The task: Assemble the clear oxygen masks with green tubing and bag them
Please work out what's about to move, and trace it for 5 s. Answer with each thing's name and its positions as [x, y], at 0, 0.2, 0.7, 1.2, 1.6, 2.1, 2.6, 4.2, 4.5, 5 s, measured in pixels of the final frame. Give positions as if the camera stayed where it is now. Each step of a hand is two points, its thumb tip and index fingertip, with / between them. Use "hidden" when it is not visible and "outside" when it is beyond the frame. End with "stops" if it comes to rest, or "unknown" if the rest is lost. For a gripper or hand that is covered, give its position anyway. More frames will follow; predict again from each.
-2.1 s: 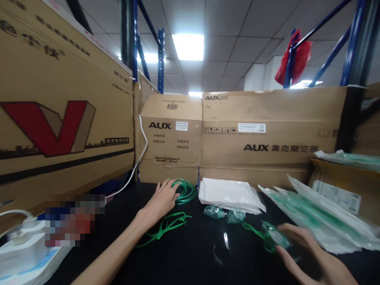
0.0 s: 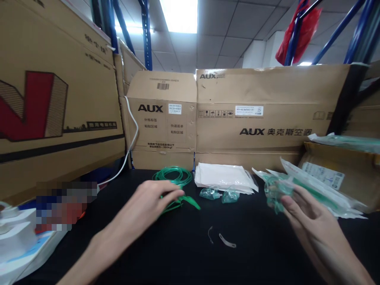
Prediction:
clear green oxygen mask: [278, 194] [268, 210] [253, 217] [244, 223] [244, 226] [240, 231] [236, 224] [230, 198] [214, 196] [218, 193]
green elastic strap: [185, 201] [152, 207] [141, 215] stops
metal nose clip: hidden hidden hidden hidden [241, 222] [241, 232] [238, 219] [221, 237] [208, 224] [208, 224]
clear green oxygen mask: [210, 194] [210, 194] [210, 194] [210, 194] [210, 194] [210, 194] [210, 194] [204, 192] [188, 188] [188, 185]
clear green oxygen mask: [230, 196] [230, 196] [230, 196] [230, 196] [230, 196] [230, 196] [230, 196] [217, 195] [200, 191] [199, 190]
left hand: [185, 193]/[183, 199] [157, 191]/[160, 193] [244, 223]/[248, 226] [235, 219]/[241, 228] [237, 227]/[247, 228] [239, 227]/[242, 227] [240, 223]/[235, 219] [215, 242]/[225, 228] [219, 240]/[219, 211] [218, 252]/[231, 236]
right hand: [275, 196]/[276, 185] [268, 209]/[268, 202] [255, 219]/[247, 204] [244, 230]/[239, 207] [242, 232]/[232, 214] [238, 233]/[228, 221] [237, 222]/[226, 211] [229, 206]/[219, 190] [211, 204]/[204, 185] [247, 209]/[239, 200]

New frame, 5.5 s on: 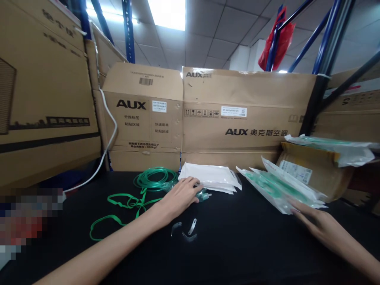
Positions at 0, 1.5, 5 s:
white packaging bag: [268, 190] [248, 184] [210, 173]
coil of green tubing: hidden [266, 191] [160, 178]
left hand: [197, 196]/[203, 191] [216, 166]/[212, 167] [166, 176]/[165, 173]

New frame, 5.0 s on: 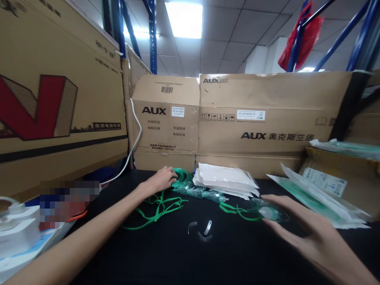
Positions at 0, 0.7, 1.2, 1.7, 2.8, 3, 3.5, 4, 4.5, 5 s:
clear green oxygen mask: [267, 212] [271, 240] [309, 233] [266, 233] [244, 239] [243, 244] [240, 241] [236, 242] [230, 201] [231, 196]
green elastic strap: [236, 211] [247, 243] hidden hidden [150, 209] stops
metal nose clip: hidden hidden hidden hidden [235, 240] [235, 250] [234, 246] [236, 239] [210, 224] hidden
left hand: [182, 175]/[180, 172] [248, 249]/[253, 257] unknown
right hand: [270, 219]/[264, 201] [263, 246]/[255, 221] [305, 235]/[289, 219] [263, 222]/[256, 214] [241, 248]/[230, 226] [240, 255]/[229, 226] [234, 245]/[226, 225] [236, 246]/[221, 232] [231, 207]/[225, 200] [259, 206]/[255, 195]

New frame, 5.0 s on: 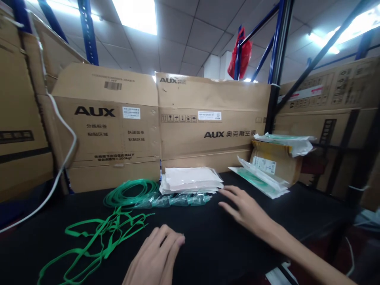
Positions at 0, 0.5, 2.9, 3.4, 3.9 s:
white packaging bag: [261, 177] [261, 177] [269, 165] [236, 192] [194, 173]
coil of green tubing: hidden hidden [268, 162] [241, 195] [242, 223]
left hand: [175, 243]/[182, 249] [175, 251]/[186, 258] [191, 166]/[198, 177] [193, 175]/[190, 178] [172, 170]/[168, 167]
right hand: [225, 201]/[221, 192] [280, 178]/[279, 181] [277, 172]/[273, 176] unknown

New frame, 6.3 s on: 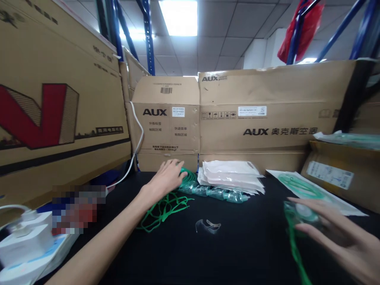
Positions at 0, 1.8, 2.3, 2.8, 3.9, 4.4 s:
clear green oxygen mask: hidden [277, 247] hidden hidden [263, 242] [260, 246]
green elastic strap: hidden [262, 255] [260, 244] [163, 201] [167, 203] [167, 203]
left hand: [191, 173]/[190, 167] [270, 266]/[269, 255] [245, 243]/[249, 257] [158, 185]/[160, 182] [256, 247]/[267, 237] [252, 256]/[256, 239]

